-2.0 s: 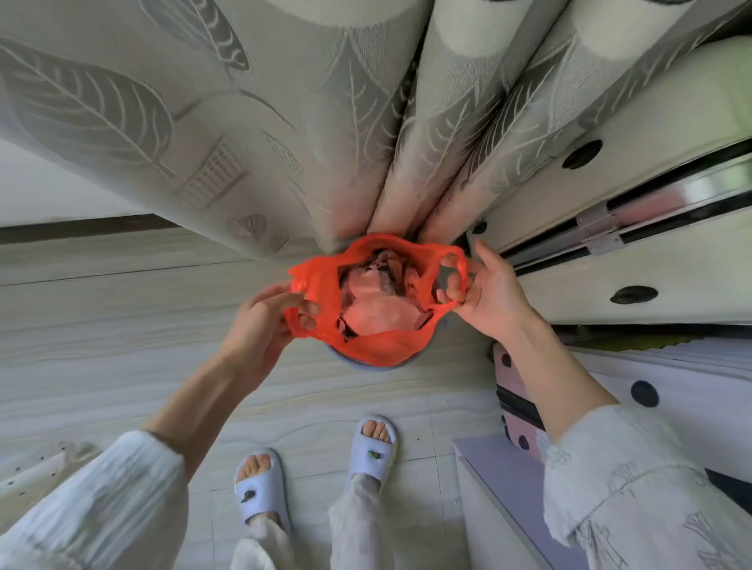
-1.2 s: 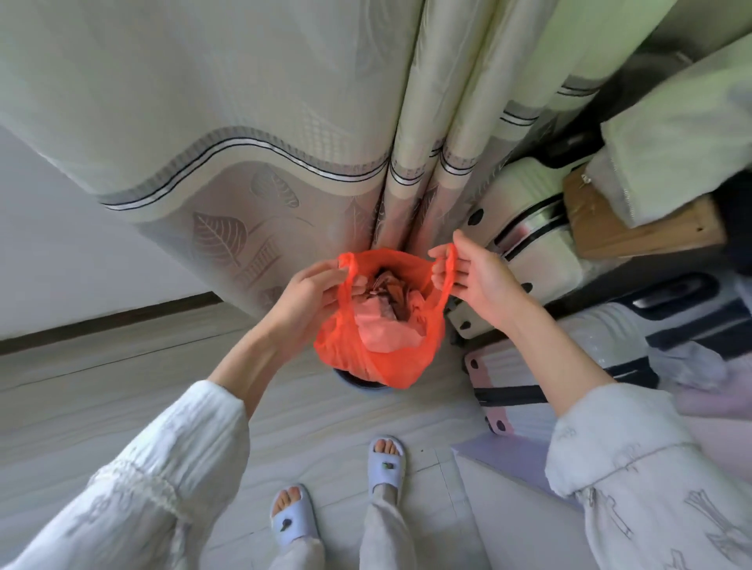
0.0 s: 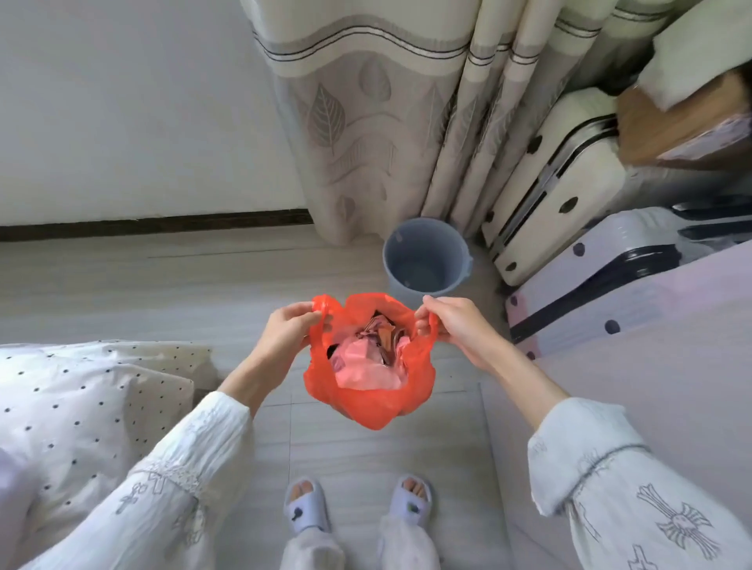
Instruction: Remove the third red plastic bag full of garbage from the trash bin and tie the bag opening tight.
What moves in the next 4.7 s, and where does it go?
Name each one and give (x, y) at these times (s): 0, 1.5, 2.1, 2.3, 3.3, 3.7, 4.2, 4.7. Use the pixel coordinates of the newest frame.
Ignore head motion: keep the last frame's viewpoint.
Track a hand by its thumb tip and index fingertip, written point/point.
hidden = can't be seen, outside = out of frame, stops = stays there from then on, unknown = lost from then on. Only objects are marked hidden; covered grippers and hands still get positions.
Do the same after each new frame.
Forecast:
red plastic garbage bag: (370, 361) (361, 385) (356, 381) (359, 377) (356, 384) (354, 396) stops
left hand: (323, 315)/(333, 310) (340, 328)/(332, 332) (345, 352)/(343, 343) (331, 338)/(336, 330) (331, 341)/(334, 347) (345, 353)/(347, 352) (350, 368)/(348, 373) (357, 352)/(366, 369)
right hand: (424, 300)/(416, 317) (390, 325)/(389, 334) (362, 355)/(393, 320) (369, 330)/(371, 326) (377, 342)/(380, 347) (356, 347)/(359, 360) (354, 360)/(363, 372) (365, 346)/(367, 351)

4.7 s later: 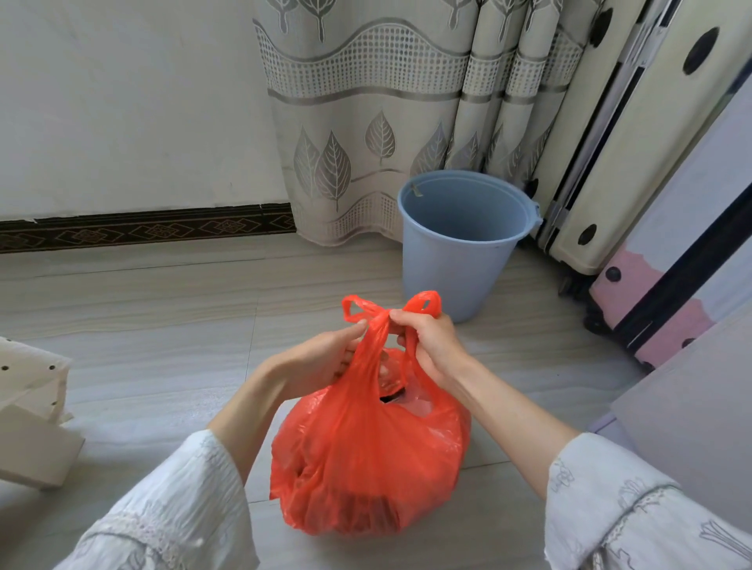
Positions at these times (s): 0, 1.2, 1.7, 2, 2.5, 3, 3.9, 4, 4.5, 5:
red plastic garbage bag: (369, 441) (377, 404) (390, 444) (389, 445) (384, 449) (412, 409) (400, 424) (402, 439) (385, 463) (392, 456)
left hand: (372, 323)/(393, 363) (278, 340)/(281, 334) (273, 341)/(287, 348) (285, 320)/(302, 330) (349, 355)/(367, 366) (425, 324)/(428, 347) (378, 322)/(386, 339) (375, 324)/(379, 338) (390, 378)/(382, 330) (387, 378)/(379, 401)
right hand: (387, 314)/(393, 315) (496, 340)/(499, 341) (506, 361)/(506, 359) (480, 333)/(455, 357) (423, 360)/(419, 387) (489, 331)/(492, 319) (409, 338)/(405, 348) (398, 360)/(394, 360) (382, 366)/(386, 401) (411, 359)/(404, 392)

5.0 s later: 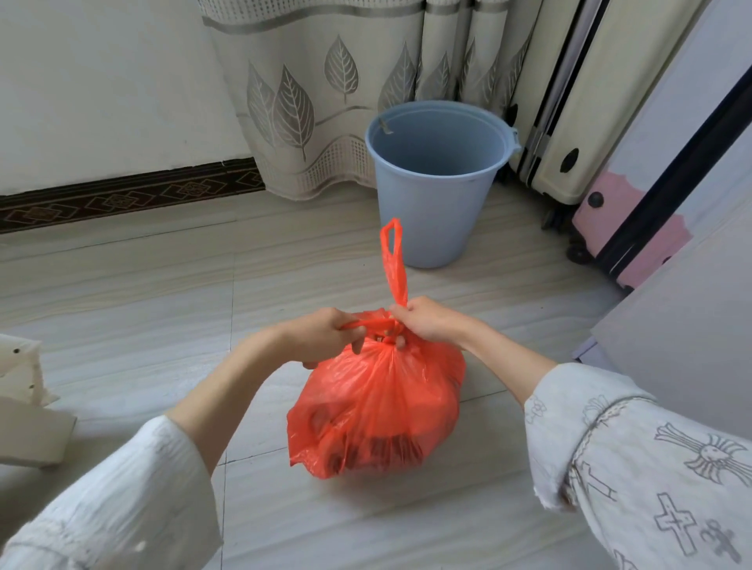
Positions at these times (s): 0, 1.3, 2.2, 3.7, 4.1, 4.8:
red plastic garbage bag: (376, 400) (389, 389) (382, 363) (384, 382) (381, 392) (444, 377)
left hand: (364, 325)/(357, 348) (389, 343)/(400, 335) (385, 318)/(385, 331) (378, 331)/(367, 346) (378, 324)/(358, 343) (420, 328)/(405, 343)
right hand: (389, 304)/(385, 338) (400, 348)/(394, 343) (392, 319)/(389, 311) (384, 335)/(381, 323) (398, 298)/(398, 310) (462, 283)/(465, 291)

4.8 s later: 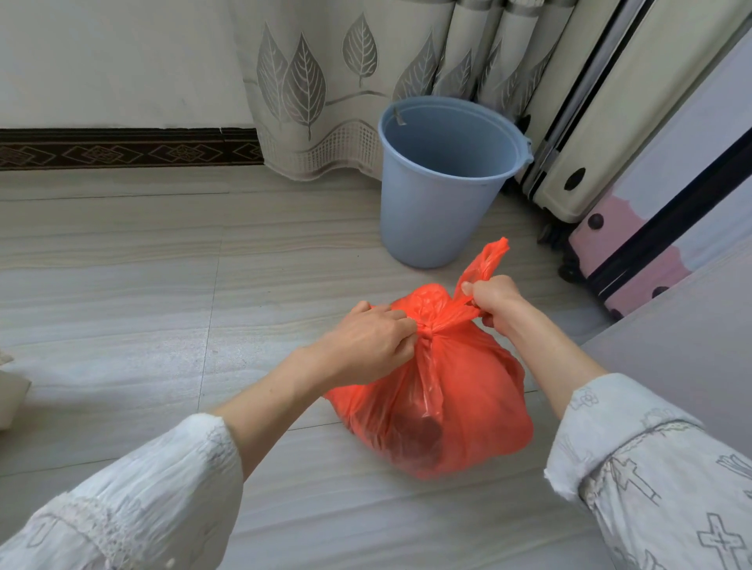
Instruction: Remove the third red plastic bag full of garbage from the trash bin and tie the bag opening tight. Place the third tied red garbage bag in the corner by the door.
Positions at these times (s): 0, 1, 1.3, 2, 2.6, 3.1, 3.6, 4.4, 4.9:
red plastic garbage bag: (435, 382) (433, 341) hidden hidden hidden hidden hidden hidden hidden
left hand: (419, 330)/(401, 344) (360, 309)/(366, 326) unknown
right hand: (461, 288)/(464, 296) (453, 258)/(442, 275) unknown

